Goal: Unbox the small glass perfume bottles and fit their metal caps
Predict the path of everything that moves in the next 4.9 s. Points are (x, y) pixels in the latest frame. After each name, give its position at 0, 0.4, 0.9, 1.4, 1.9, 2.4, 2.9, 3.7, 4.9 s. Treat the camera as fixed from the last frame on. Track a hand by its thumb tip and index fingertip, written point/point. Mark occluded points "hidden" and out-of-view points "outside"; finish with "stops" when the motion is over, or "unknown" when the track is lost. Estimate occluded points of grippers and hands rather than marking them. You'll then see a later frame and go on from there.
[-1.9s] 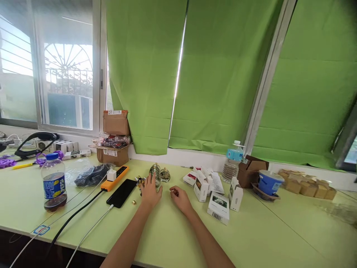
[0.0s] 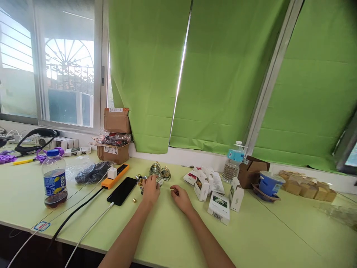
small round glass perfume bottle: (159, 181) (164, 185) (171, 188) (170, 189) stops
left hand: (157, 185)/(159, 178) (160, 188)/(163, 178) (166, 190)/(169, 181) (168, 190)/(170, 182) (174, 196)/(167, 195) (175, 196)/(167, 195) (175, 195)/(166, 195) (174, 193)/(167, 195) (174, 193)/(170, 193)
right hand: (173, 192)/(170, 190) (173, 190)/(171, 187) (170, 190)/(171, 184) (170, 193)/(169, 191) (168, 199)/(172, 200) (167, 199)/(171, 199) (168, 199)/(172, 199) (167, 199)/(171, 200) (170, 198)/(172, 198)

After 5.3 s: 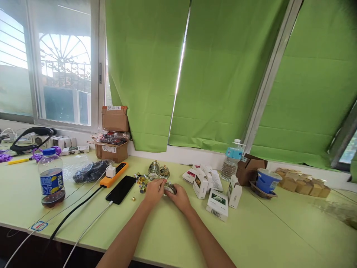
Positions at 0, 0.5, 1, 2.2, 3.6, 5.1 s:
left hand: (166, 182)/(169, 182) (162, 179)/(162, 183) (150, 184)/(151, 179) (150, 186)/(150, 182) (156, 184)/(153, 183) (164, 197)/(163, 193)

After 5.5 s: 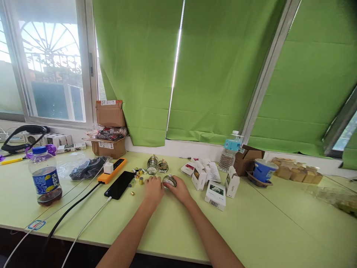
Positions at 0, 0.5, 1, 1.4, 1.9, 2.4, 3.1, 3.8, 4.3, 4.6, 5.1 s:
small metal spray cap: hidden hidden hidden hidden hidden (148, 170) (162, 174) (162, 180) hidden hidden hidden
left hand: (160, 184)/(160, 183) (147, 175)/(142, 176) (145, 175)/(142, 177) (141, 181)/(142, 177) (137, 181)/(141, 177) (149, 174)/(152, 172) (165, 178)/(164, 176) (163, 185)/(165, 181) (159, 185)/(162, 182) (155, 182)/(157, 184) (154, 183)/(154, 183)
right hand: (166, 184)/(170, 183) (166, 184)/(171, 184) (166, 184)/(171, 185) (167, 184)/(171, 185) (167, 185)/(171, 185) (177, 183)/(174, 177) (172, 181)/(173, 182) (167, 189)/(171, 173) (166, 190)/(171, 175) (165, 190)/(171, 177) (165, 189)/(172, 178)

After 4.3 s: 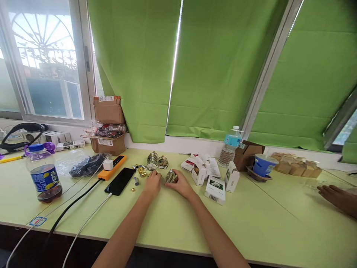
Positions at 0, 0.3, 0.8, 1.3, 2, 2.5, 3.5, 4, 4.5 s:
left hand: (159, 181)/(162, 178) (156, 178)/(157, 179) (154, 178)/(154, 179) (158, 179)/(159, 180) (163, 172)/(164, 169) (165, 169)/(165, 168) (167, 172)/(169, 170) (167, 174)/(169, 171) (168, 174)/(169, 173)
right hand: (167, 186)/(171, 170) (165, 185)/(171, 173) (165, 185)/(172, 174) (166, 183)/(171, 178) (166, 186)/(171, 182) (163, 188)/(167, 184) (163, 185)/(165, 183) (163, 185)/(164, 182) (163, 186)/(161, 177)

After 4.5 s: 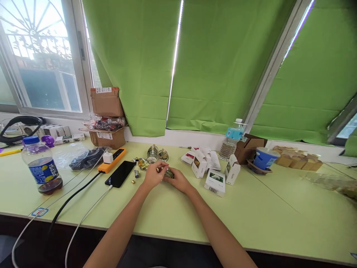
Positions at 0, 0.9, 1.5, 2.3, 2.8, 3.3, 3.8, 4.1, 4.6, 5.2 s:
right hand: (163, 179)/(162, 170) (163, 179)/(161, 170) (164, 179)/(163, 173) (163, 179)/(165, 175) (163, 176)/(165, 178) (163, 175)/(167, 180) (164, 174)/(165, 179) (164, 174)/(167, 180) (163, 175)/(169, 180) (162, 176)/(166, 177)

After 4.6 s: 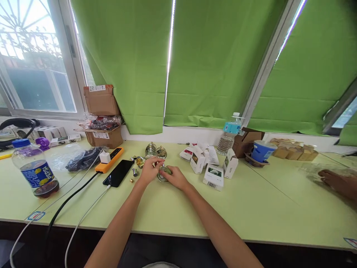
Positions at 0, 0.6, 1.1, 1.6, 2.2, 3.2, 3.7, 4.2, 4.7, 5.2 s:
left hand: (164, 162)/(166, 162) (164, 164)/(168, 164) (165, 165)/(169, 164) (166, 166)/(168, 163) (164, 163)/(166, 161) (164, 163)/(166, 162) (164, 164)/(167, 162) (166, 166)/(166, 163) (166, 168)/(166, 162) (146, 162)/(146, 161)
right hand: (161, 172)/(167, 177) (160, 173)/(165, 174) (161, 173)/(164, 173) (161, 173)/(164, 173) (161, 173)/(167, 175) (160, 173)/(163, 173) (160, 173)/(163, 173) (161, 173)/(160, 169) (161, 173)/(161, 171) (160, 174)/(167, 175)

